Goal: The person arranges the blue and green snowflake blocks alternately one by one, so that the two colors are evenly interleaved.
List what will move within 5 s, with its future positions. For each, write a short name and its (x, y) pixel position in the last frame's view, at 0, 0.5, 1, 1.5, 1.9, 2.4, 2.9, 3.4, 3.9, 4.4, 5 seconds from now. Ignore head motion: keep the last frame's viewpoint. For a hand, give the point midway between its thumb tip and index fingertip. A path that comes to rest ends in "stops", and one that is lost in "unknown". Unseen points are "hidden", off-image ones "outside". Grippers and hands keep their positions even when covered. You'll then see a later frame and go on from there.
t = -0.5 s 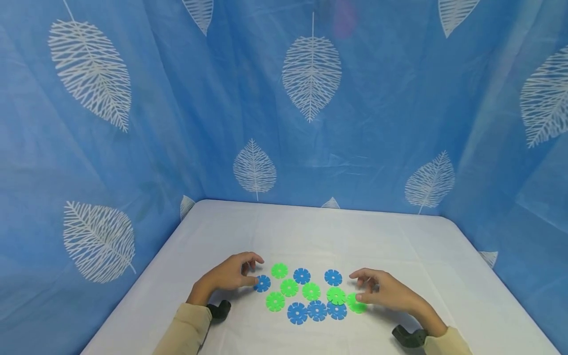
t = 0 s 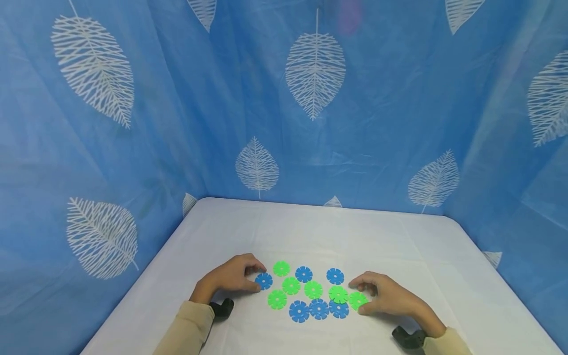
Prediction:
blue snowflake block: (264, 281) (264, 281) (264, 283) (264, 282) (265, 282) (264, 279) (261, 260) (250, 227) (246, 218) (245, 226) (243, 228)
left hand: (264, 282) (265, 285) (265, 286) (266, 286) (267, 287) (269, 282) (264, 262) (253, 226) (249, 217) (248, 225) (245, 229)

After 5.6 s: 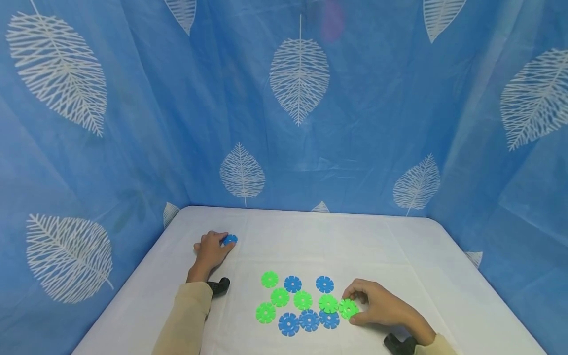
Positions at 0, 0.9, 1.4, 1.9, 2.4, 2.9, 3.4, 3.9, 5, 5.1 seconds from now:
green snowflake block: (348, 309) (350, 310) (340, 292) (311, 265) (294, 228) (270, 221) (252, 233) (247, 238) stops
right hand: (349, 313) (349, 315) (341, 295) (311, 269) (293, 231) (269, 222) (250, 233) (247, 239) stops

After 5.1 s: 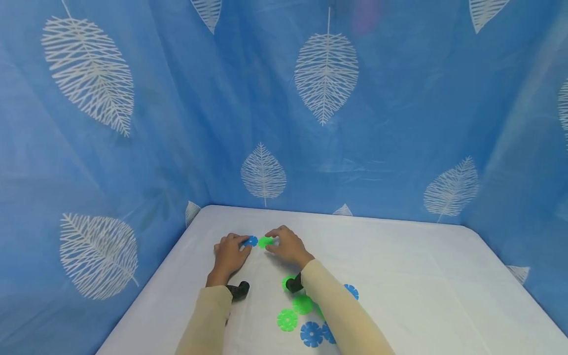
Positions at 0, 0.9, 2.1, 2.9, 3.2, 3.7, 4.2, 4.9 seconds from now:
right hand: (267, 242) (307, 228) (354, 275) (354, 292) (352, 294) stops

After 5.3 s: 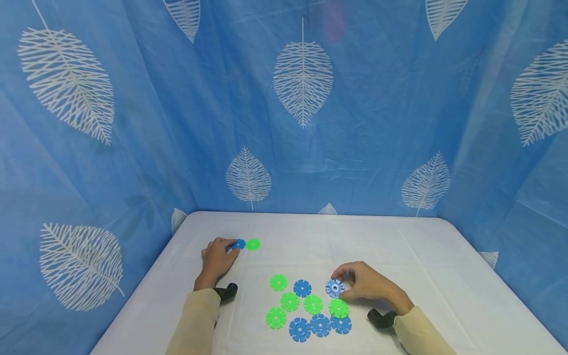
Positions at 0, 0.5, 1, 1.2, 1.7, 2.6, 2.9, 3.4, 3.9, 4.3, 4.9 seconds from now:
blue snowflake block: (335, 288) (335, 289) (334, 287) (335, 285) (331, 268) (309, 233) (298, 230) (277, 228) (267, 231) (267, 238) (267, 244)
right hand: (339, 291) (340, 291) (341, 289) (341, 287) (339, 272) (315, 236) (303, 233) (282, 232) (271, 234) (271, 240) (272, 246)

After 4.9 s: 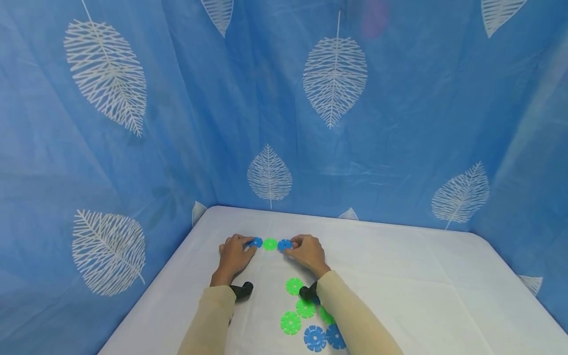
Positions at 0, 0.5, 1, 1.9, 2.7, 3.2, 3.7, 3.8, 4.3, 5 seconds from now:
right hand: (289, 248) (290, 249) (289, 248) (292, 230) (316, 219) (332, 237) (346, 276) (349, 280) (357, 289) (361, 312)

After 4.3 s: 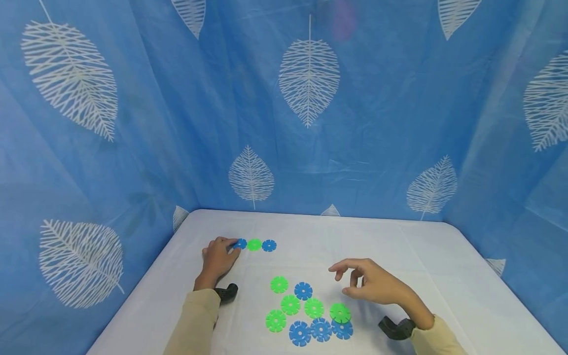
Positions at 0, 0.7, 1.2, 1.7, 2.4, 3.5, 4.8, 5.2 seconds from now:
green snowflake block: (341, 313) (341, 313) (341, 313) (340, 313) (341, 313) (340, 315) (335, 291) (328, 275)
right hand: (339, 283) (344, 305) (341, 313) (340, 315) (341, 317) (340, 319) (335, 293) (327, 278)

